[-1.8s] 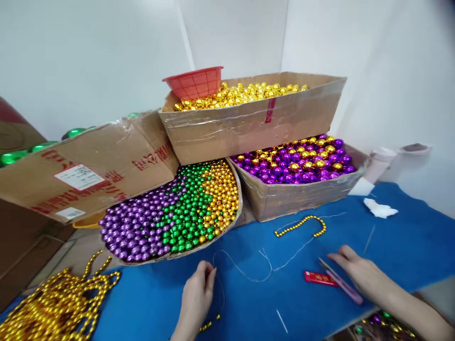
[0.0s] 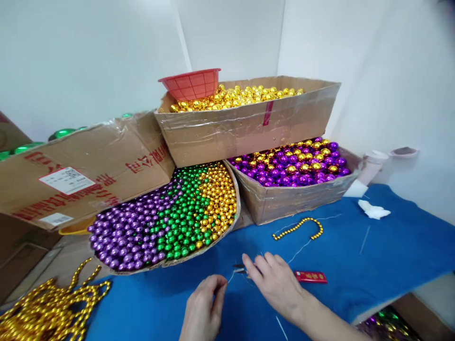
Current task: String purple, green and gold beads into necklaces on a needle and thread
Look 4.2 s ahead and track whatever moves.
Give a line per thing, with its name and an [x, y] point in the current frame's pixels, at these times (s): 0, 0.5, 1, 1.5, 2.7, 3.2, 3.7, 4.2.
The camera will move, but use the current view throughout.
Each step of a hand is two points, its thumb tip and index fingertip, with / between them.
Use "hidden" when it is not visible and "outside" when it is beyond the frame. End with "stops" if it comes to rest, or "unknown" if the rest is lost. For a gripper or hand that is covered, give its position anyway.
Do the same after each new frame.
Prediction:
pink thread snips: [244, 271] [264, 287] outside [409, 334] [419, 320] [376, 276] [381, 267] [381, 267]
long gold bead strand: [194, 320] [171, 312] hidden hidden hidden hidden hidden hidden
thin metal needle: [365, 239] [365, 239] [365, 239] [365, 239] [365, 239] [365, 239] [349, 250] [326, 267]
tangled piece of white thread: [233, 275] [249, 287] [372, 331] hidden hidden hidden hidden hidden
right hand: [254, 273]/[244, 257] [273, 284]/[270, 281] outside outside/[398, 330] [418, 330]/[408, 325] [378, 280]/[366, 267] [361, 238]/[354, 237] [348, 274]/[333, 269]

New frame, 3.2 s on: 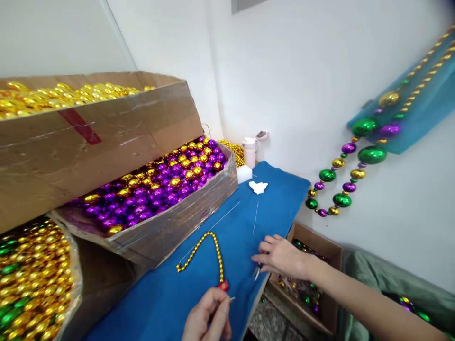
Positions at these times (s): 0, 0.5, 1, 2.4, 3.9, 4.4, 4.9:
pink thread snips: [258, 269] [259, 257] stops
short gold bead strand on thread: [206, 235] [206, 237] [207, 239] [206, 239] [200, 258] [208, 257] [195, 259]
thin metal needle: [255, 217] [241, 245] [211, 304] [206, 313] hidden hidden [158, 311]
right hand: [263, 268]/[256, 258] [249, 231]/[246, 231] [218, 310]/[206, 314] [213, 319]/[203, 325] [194, 318]/[195, 328] [210, 237]/[214, 233] [189, 250]/[194, 258]

